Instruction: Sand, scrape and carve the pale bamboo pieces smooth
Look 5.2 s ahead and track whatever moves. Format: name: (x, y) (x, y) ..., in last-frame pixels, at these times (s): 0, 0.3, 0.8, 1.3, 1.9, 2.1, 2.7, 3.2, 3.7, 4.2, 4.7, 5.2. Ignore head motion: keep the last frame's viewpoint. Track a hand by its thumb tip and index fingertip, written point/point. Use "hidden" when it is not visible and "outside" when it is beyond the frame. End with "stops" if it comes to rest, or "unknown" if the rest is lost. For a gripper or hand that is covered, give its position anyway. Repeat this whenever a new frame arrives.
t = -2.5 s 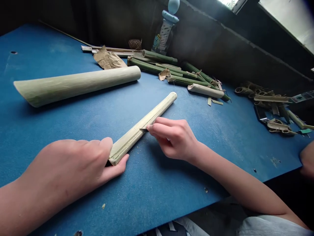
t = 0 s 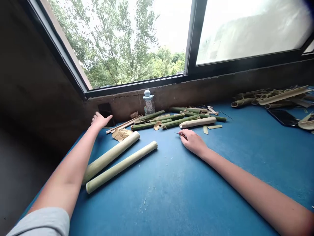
slim pale bamboo tube: (124, 165) (124, 165) (124, 165) (124, 165) (125, 161) (145, 197) (145, 197) (145, 197) (137, 194) (147, 185) (143, 177) (138, 169)
wooden-handled carving knife: (183, 136) (182, 135) (182, 136) (182, 135) (182, 132) (183, 135) (181, 131) (177, 151) (155, 188) (168, 173) (183, 160) (172, 151)
left hand: (112, 115)/(97, 113) (114, 113)/(98, 111) (110, 119)/(103, 118) unknown
right hand: (182, 136)/(178, 134) (182, 136)/(178, 135) (181, 136)/(177, 134) (181, 136)/(178, 134) (182, 137)/(175, 131) (182, 138)/(175, 135) (183, 137)/(175, 135) (172, 139)/(169, 134) (142, 195)/(143, 182) (162, 172)/(153, 170) (169, 153)/(167, 157) (162, 149)/(162, 149)

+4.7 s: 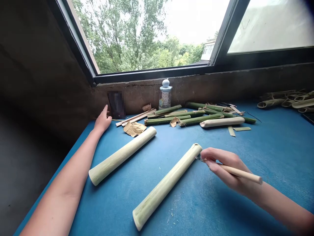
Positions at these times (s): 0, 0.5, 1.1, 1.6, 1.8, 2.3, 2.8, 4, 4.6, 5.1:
slim pale bamboo tube: (168, 184) (159, 172) (168, 184) (165, 181) (166, 182) (173, 187) (173, 190) (164, 179) (176, 195) (173, 189)
wooden-handled carving knife: (232, 170) (209, 156) (206, 175) (211, 166) (212, 171) (233, 159) (220, 185) (207, 170) (219, 172) (213, 178)
left hand: (110, 116)/(107, 105) (113, 118)/(110, 108) (114, 119)/(116, 115) (112, 122)/(116, 118) (114, 123)/(118, 119) (115, 123)/(118, 119) (115, 123)/(118, 119) (118, 120)/(118, 115) (112, 119)/(113, 113) (112, 120)/(114, 113)
right hand: (208, 159)/(203, 163) (194, 151)/(191, 151) (192, 164)/(188, 165) (195, 159)/(190, 160) (196, 162)/(190, 163) (205, 155)/(203, 158) (199, 168)/(202, 179) (197, 171)/(188, 168) (205, 175)/(198, 177) (200, 176)/(195, 179)

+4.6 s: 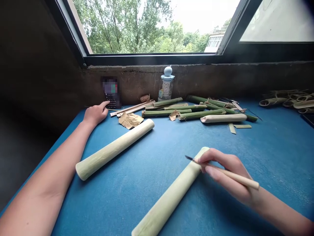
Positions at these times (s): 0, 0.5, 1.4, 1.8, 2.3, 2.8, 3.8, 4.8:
slim pale bamboo tube: (173, 194) (170, 187) (169, 186) (165, 183) stops
wooden-handled carving knife: (223, 172) (215, 179) (209, 171) (216, 158) (225, 143) (226, 144) (229, 150) (227, 166)
left hand: (106, 108)/(107, 102) (106, 109)/(108, 102) (111, 112)/(114, 105) (113, 110)/(114, 105) (115, 111)/(115, 106) (107, 111)/(109, 106) (112, 111)/(114, 106) (115, 109)/(114, 104)
right hand: (206, 175)/(199, 177) (201, 176)/(195, 178) (200, 158)/(194, 160) (203, 152)/(197, 152) (214, 140)/(209, 144) (214, 138)/(210, 142) (216, 142)/(210, 147) (212, 153)/(204, 155)

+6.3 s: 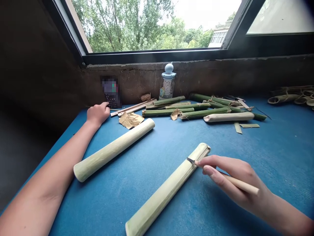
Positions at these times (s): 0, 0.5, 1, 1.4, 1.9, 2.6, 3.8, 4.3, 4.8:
wooden-handled carving knife: (224, 176) (221, 167) (234, 166) (230, 164) (231, 160) (227, 163) (227, 179) (226, 175) (224, 177)
left hand: (106, 108)/(107, 104) (108, 110)/(110, 108) (109, 110)/(111, 108) (112, 111)/(114, 107) (113, 111)/(117, 106) (111, 111)/(114, 106) (113, 108)/(113, 103) (115, 106)/(114, 100) (119, 109)/(120, 105)
right hand: (207, 162)/(199, 164) (206, 159)/(197, 164) (214, 156)/(208, 168) (213, 152)/(206, 162) (213, 150)/(206, 158) (211, 154)/(203, 161) (209, 169)/(200, 168) (209, 167)/(200, 166) (207, 170)/(199, 167)

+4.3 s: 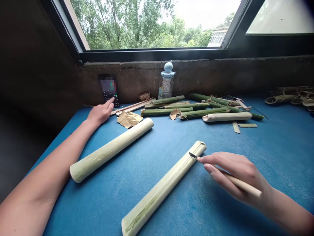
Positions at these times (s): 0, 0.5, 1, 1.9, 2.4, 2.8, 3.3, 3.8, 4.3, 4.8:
wooden-handled carving knife: (226, 175) (223, 177) (223, 180) (221, 173) (218, 166) (217, 162) (218, 180) (218, 160) (218, 179) (218, 171)
left hand: (113, 105)/(112, 99) (117, 108)/(118, 104) (113, 104)/(114, 101) (105, 105)/(106, 97) (117, 102)/(115, 96) (116, 104)/(114, 97) (104, 108)/(109, 107) (105, 109)/(109, 106) (107, 107)/(107, 100) (110, 110)/(113, 102)
right hand: (208, 167)/(199, 166) (206, 170)/(198, 167) (207, 166)/(197, 165) (205, 160)/(198, 161) (203, 161)/(196, 162) (203, 158)/(196, 157) (203, 168)/(194, 164) (203, 158)/(194, 156) (203, 168)/(191, 165) (202, 165)/(192, 163)

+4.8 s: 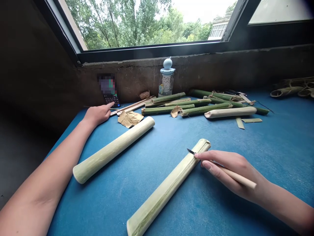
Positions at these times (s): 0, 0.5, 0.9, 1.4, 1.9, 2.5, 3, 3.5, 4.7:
slim pale bamboo tube: (170, 186) (169, 185) (172, 188) (166, 182) (166, 181) (166, 181) (166, 181) (166, 181) (177, 189)
wooden-handled carving knife: (222, 169) (220, 169) (221, 190) (219, 166) (223, 172) (223, 166) (216, 169) (219, 167) (235, 170)
left hand: (110, 110)/(114, 103) (116, 108)/(116, 100) (112, 111)/(115, 105) (113, 110)/(116, 104) (111, 111)/(114, 106) (112, 109)/(115, 103) (119, 104)/(114, 96) (109, 98)/(103, 86) outside/(187, 216)
right hand: (206, 163)/(195, 161) (204, 163)/(194, 160) (204, 173)/(192, 169) (206, 166)/(198, 161) (209, 162)/(200, 159) (208, 160)/(198, 156) (202, 165)/(190, 159) (204, 162)/(194, 156) (211, 164)/(207, 173)

